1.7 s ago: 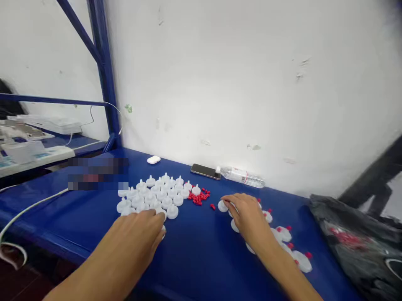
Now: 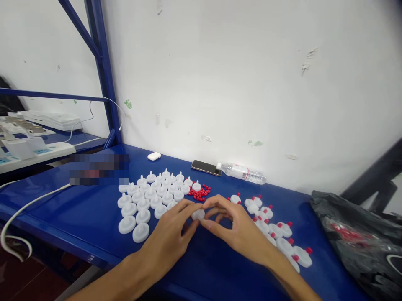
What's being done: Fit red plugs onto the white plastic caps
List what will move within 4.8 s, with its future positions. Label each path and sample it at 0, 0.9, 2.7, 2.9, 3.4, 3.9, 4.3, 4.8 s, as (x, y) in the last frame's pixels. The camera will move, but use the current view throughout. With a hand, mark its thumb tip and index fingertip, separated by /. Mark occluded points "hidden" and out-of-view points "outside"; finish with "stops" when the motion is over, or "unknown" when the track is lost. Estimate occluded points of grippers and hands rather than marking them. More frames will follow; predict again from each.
white plastic cap: (141, 232) (141, 232) (181, 238) (180, 237) (189, 221) (195, 222) (201, 219) (213, 210)
small red plug: hidden hidden hidden (204, 204) (208, 206) (207, 216) hidden hidden
left hand: (195, 219)/(208, 209) (207, 221)/(204, 209) (178, 235)/(186, 222) (174, 243)/(182, 230) (187, 226)/(194, 218) (196, 227)/(200, 218) (201, 221)/(204, 212) (176, 198)/(176, 197)
right hand: (203, 222)/(202, 211) (201, 232)/(197, 217) (212, 210)/(204, 197) (212, 212)/(205, 206) (209, 211)/(205, 207) (204, 218)/(203, 218) (205, 225)/(196, 202) (207, 208)/(203, 209)

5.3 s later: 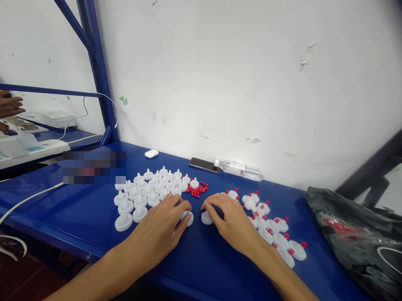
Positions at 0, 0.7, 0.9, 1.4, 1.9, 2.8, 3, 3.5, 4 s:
white plastic cap: (187, 218) (192, 216) (192, 216) (191, 216) (192, 215) (196, 215) (194, 216) (199, 215) (215, 202)
small red plug: hidden hidden hidden (203, 200) (198, 210) hidden hidden (200, 209) hidden
left hand: (187, 212)/(190, 214) (193, 220)/(199, 204) (193, 220)/(199, 203) (190, 219)/(199, 195) (195, 218)/(201, 193) (203, 217)/(209, 205) (204, 224)/(209, 206) (180, 194)/(179, 195) (159, 201)/(160, 209)
right hand: (209, 204)/(203, 211) (210, 209)/(197, 197) (206, 207)/(198, 204) (204, 203)/(197, 198) (197, 212)/(193, 210) (195, 219)/(190, 218) (193, 225)/(192, 224) (198, 213)/(194, 210) (219, 199)/(211, 197)

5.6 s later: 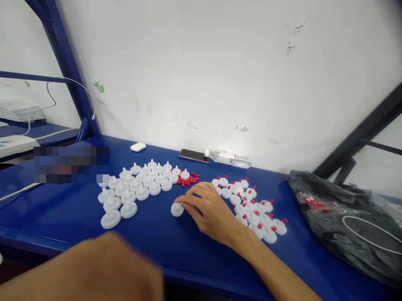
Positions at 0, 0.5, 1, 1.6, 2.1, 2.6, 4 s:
white plastic cap: (177, 209) (180, 200) (180, 197) (181, 195) (180, 193) (178, 205) hidden
small red plug: hidden (187, 199) (188, 194) (189, 192) (189, 195) (182, 205) hidden
right hand: (183, 203)/(176, 202) (187, 202)/(181, 199) (190, 195)/(188, 195) (192, 192)/(189, 193) (187, 201)/(184, 196) (186, 209)/(177, 209) (195, 194)/(192, 182)

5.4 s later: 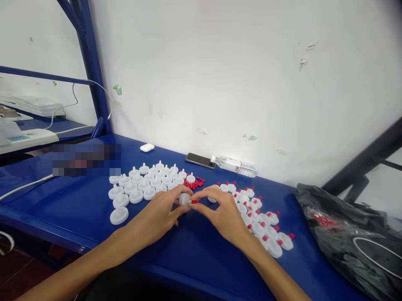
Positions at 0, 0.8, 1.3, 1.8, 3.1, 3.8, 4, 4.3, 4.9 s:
white plastic cap: (185, 200) (184, 209) (193, 206) hidden hidden hidden hidden hidden hidden
white plastic cap: (119, 216) (119, 216) (122, 214) (162, 220) (181, 204) (190, 204) (190, 207) (189, 208) (186, 207)
small red plug: hidden hidden hidden hidden (192, 202) (195, 197) (195, 200) (198, 198) (202, 195)
left hand: (192, 207)/(194, 200) (202, 218)/(198, 216) (124, 203)/(123, 201) (154, 213)/(157, 221) (178, 208)/(184, 204) (196, 199)/(200, 196) (195, 198)/(200, 197) (196, 200)/(200, 196) (198, 212)/(201, 205)
right hand: (192, 205)/(190, 202) (188, 216)/(187, 217) (195, 202)/(191, 200) (205, 193)/(202, 184) (194, 202)/(192, 203) (196, 199)/(193, 201) (196, 202)/(191, 202) (195, 204)/(189, 202) (191, 210)/(187, 209)

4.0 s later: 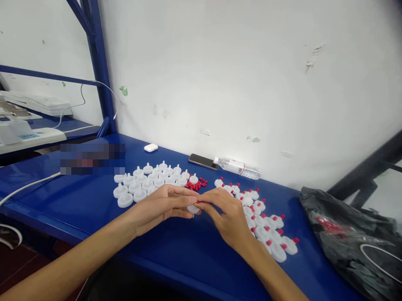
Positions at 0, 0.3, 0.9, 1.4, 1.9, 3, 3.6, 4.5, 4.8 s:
white plastic cap: (194, 207) (193, 208) (190, 207) (205, 199) hidden hidden hidden hidden hidden
white plastic cap: hidden hidden hidden hidden (166, 191) (184, 201) (190, 202) stops
small red plug: (199, 201) (201, 199) (205, 196) (208, 193) hidden hidden hidden hidden hidden
left hand: (198, 198)/(203, 197) (200, 201)/(203, 196) (201, 212)/(204, 206) (169, 180)/(170, 178) (165, 185)/(166, 189) (184, 204)/(189, 199) (192, 208)/(198, 197) (197, 204)/(196, 199) (199, 210)/(199, 200)
right hand: (199, 203)/(194, 202) (199, 204)/(193, 203) (194, 211)/(190, 209) (207, 196)/(203, 192) (211, 194)/(205, 183) (204, 196)/(200, 193) (198, 202)/(198, 197) (220, 194)/(208, 179) (225, 195)/(215, 185)

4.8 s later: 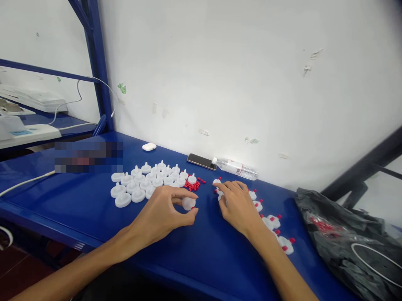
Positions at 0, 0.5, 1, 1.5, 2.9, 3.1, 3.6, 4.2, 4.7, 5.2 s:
white plastic cap: (188, 203) (185, 209) (182, 214) (190, 214) (188, 207) (188, 208) (191, 202) (199, 206) (197, 207) (208, 206)
small red plug: hidden hidden (186, 224) (198, 212) (192, 207) (192, 209) hidden hidden hidden (202, 205)
left hand: (198, 210)/(198, 200) (199, 218)/(205, 218) (182, 192)/(192, 192) (192, 219)/(197, 211) (187, 209)/(192, 210) (187, 211)/(190, 212) (194, 206)/(198, 199) (198, 209)/(204, 203) (192, 214)/(197, 206) (156, 176)/(153, 180)
right hand: (224, 195)/(213, 185) (215, 194)/(213, 195) (215, 193)/(211, 196) (209, 193)/(205, 192) (193, 207)/(191, 206) (193, 210)/(190, 210) (196, 205)/(196, 195) (192, 216)/(189, 206) (195, 208)/(193, 198) (201, 208)/(200, 209)

